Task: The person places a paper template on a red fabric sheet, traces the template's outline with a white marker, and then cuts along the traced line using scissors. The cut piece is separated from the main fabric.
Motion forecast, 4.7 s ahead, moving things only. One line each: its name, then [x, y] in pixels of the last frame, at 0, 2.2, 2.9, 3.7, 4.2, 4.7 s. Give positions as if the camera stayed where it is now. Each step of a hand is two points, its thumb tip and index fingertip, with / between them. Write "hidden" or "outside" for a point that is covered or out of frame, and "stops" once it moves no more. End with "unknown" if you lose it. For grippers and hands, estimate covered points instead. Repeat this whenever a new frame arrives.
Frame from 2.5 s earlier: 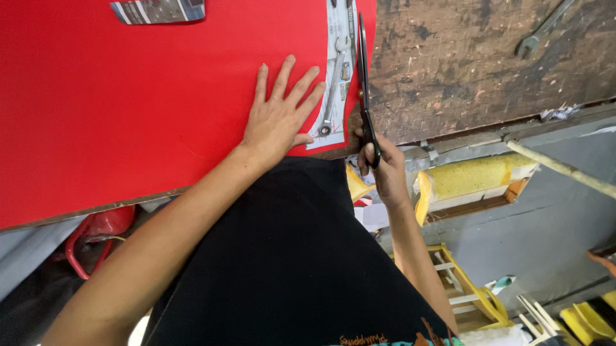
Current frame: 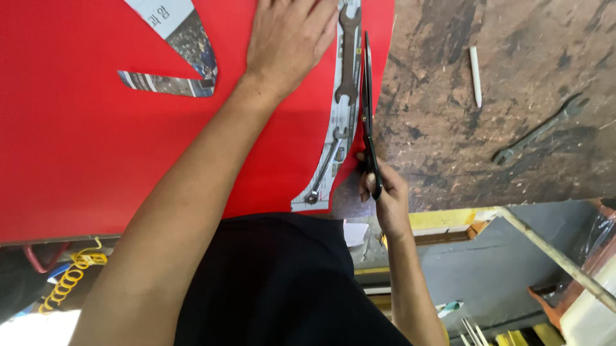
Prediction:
large black scissors: [369, 123] [373, 70] [377, 40] [387, 13] outside outside
right hand: [367, 174]/[359, 157] [369, 131]/[364, 115] [374, 110]/[366, 95] [389, 83]/[379, 71] [404, 67]/[392, 56] [406, 65]/[393, 54]

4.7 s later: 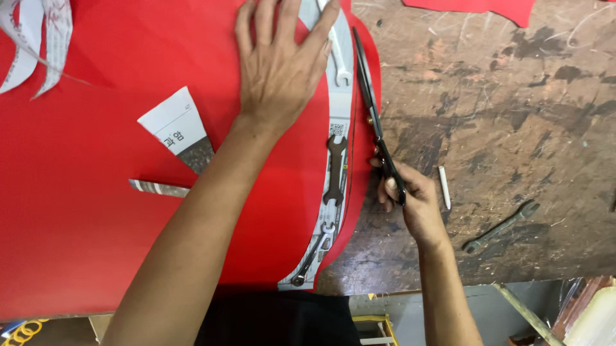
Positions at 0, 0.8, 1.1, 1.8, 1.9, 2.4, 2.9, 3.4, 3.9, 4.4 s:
large black scissors: [375, 120] [379, 111] [386, 103] [401, 83] [404, 81] [403, 78] [398, 69] [402, 53] [414, 39] [407, 13]
left hand: [321, 45]/[328, 5] [318, 48]/outside [316, 51]/outside [313, 57]/[286, 11] [313, 57]/[286, 12] [303, 26]/outside outside [309, 42]/outside [314, 46]/outside [316, 45]/outside
right hand: [385, 180]/[375, 163] [390, 170]/[379, 154] [404, 163]/[392, 148] [438, 140]/[423, 121] [442, 134]/[426, 117] [439, 127]/[424, 112] [440, 122]/[422, 109] [457, 101]/[437, 80] [482, 77]/[453, 55] [484, 50]/[449, 38]

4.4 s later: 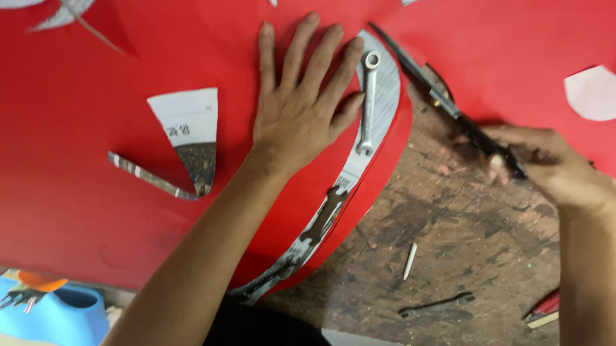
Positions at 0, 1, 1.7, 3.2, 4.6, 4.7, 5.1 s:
large black scissors: [444, 101] [444, 87] [479, 134] [475, 149] [339, 298] [326, 298] [280, 304]
thin red fabric strip: [375, 181] [375, 181] [375, 181] [375, 181] [56, 277] [60, 264] hidden
left hand: [358, 99]/[353, 44] [351, 94]/[350, 41] [354, 88]/[350, 35] [358, 105]/[358, 42] [30, 276]/[28, 265] [39, 271]/[37, 261] [178, 282]/[190, 270]
right hand: [493, 166]/[469, 141] [503, 143]/[474, 119] [516, 192]/[496, 169] [488, 218]/[476, 186] [324, 336]/[317, 311] [309, 336]/[304, 312] [250, 339]/[253, 328]

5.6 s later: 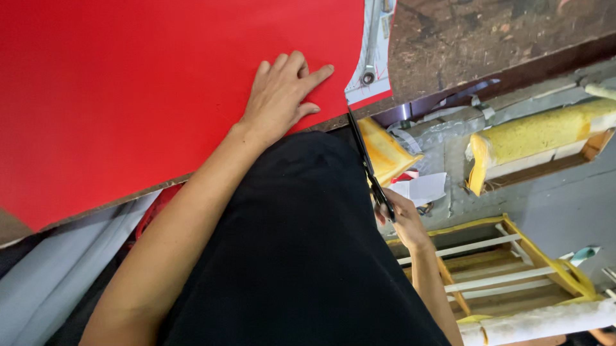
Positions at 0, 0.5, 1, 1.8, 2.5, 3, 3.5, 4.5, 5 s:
large black scissors: [367, 161] [362, 166] [361, 161] [355, 161] [321, 164] [303, 158] [299, 156] [309, 151] [318, 147]
right hand: [385, 206]/[373, 198] [373, 208]/[366, 189] [370, 205]/[366, 186] [366, 206]/[362, 186] [309, 202]/[306, 185] [283, 191]/[279, 172] [278, 188]/[275, 169] [289, 185]/[288, 169] [302, 185]/[298, 168]

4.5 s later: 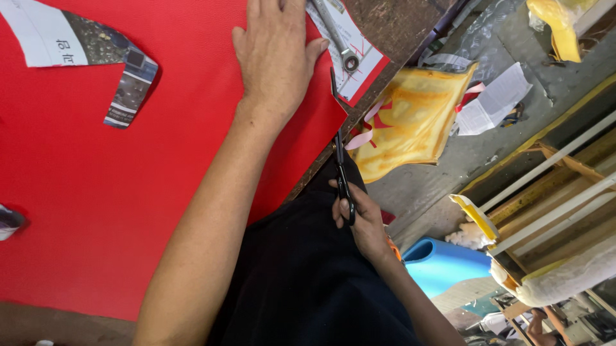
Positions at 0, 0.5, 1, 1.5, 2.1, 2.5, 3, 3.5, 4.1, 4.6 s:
large black scissors: [340, 154] [346, 145] [347, 137] [357, 123] [363, 110] [366, 102] [373, 105] [364, 91] [357, 73] [357, 62]
left hand: [319, 45]/outside [313, 32]/outside [306, 32]/outside [298, 31]/outside [280, 36]/outside [281, 36]/outside [281, 35]/outside [283, 34]/outside [284, 31]/outside [284, 35]/[262, 9]
right hand: [340, 199]/[332, 182] [351, 192]/[340, 176] [356, 185]/[344, 170] [372, 171]/[361, 157] [386, 155]/[372, 142] [393, 152]/[379, 137] [403, 153]/[387, 145] [392, 140]/[377, 131] [390, 121]/[375, 114] [389, 109]/[375, 98]

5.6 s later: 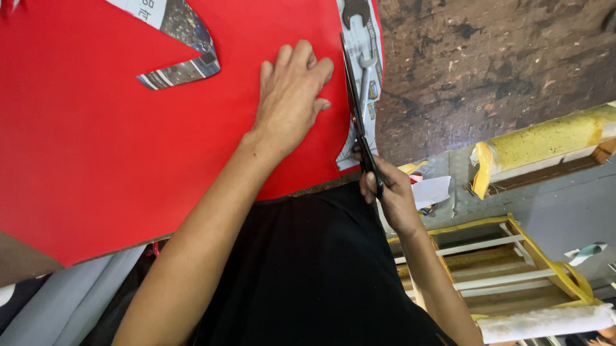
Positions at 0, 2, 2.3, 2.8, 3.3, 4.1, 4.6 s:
large black scissors: [359, 122] [362, 83] [361, 70] [361, 56] [356, 45] [357, 23] outside
right hand: [366, 172]/[355, 157] [373, 140]/[364, 124] [375, 129]/[363, 115] [376, 116]/[364, 103] [369, 104]/[359, 91] [374, 86]/[363, 74] [384, 66]/[371, 57]

